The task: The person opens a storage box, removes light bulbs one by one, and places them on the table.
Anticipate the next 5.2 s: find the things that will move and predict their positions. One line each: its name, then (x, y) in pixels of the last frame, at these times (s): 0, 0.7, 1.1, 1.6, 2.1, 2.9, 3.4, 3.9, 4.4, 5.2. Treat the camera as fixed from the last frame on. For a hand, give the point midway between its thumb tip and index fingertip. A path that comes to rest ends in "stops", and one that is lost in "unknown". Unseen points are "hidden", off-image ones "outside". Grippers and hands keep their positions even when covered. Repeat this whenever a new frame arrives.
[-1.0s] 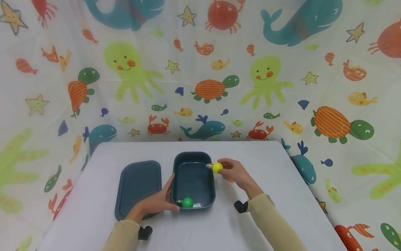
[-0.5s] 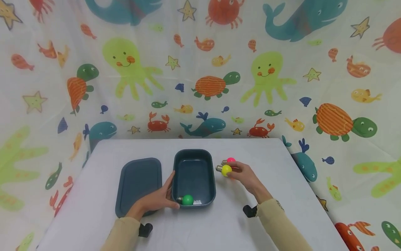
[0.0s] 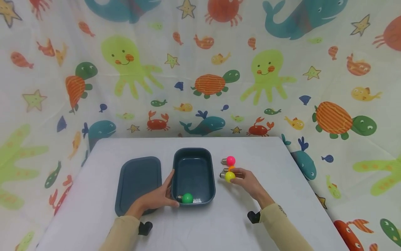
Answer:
right hand: (227, 176) (231, 180) (231, 181) (233, 173) (222, 162) (206, 165) (197, 168) (191, 173) (187, 179) (183, 190)

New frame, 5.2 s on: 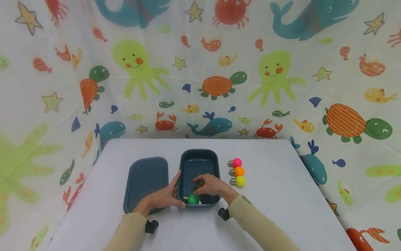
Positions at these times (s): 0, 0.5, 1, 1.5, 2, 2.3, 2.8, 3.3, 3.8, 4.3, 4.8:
green light bulb: (192, 199) (191, 199) (191, 198) (193, 198) (198, 190) (202, 184) (208, 179) (216, 175) (223, 174) (232, 178) (239, 185)
right hand: (189, 190) (187, 197) (187, 200) (188, 200) (193, 190) (197, 184) (204, 178) (212, 175) (220, 174) (229, 177) (236, 184)

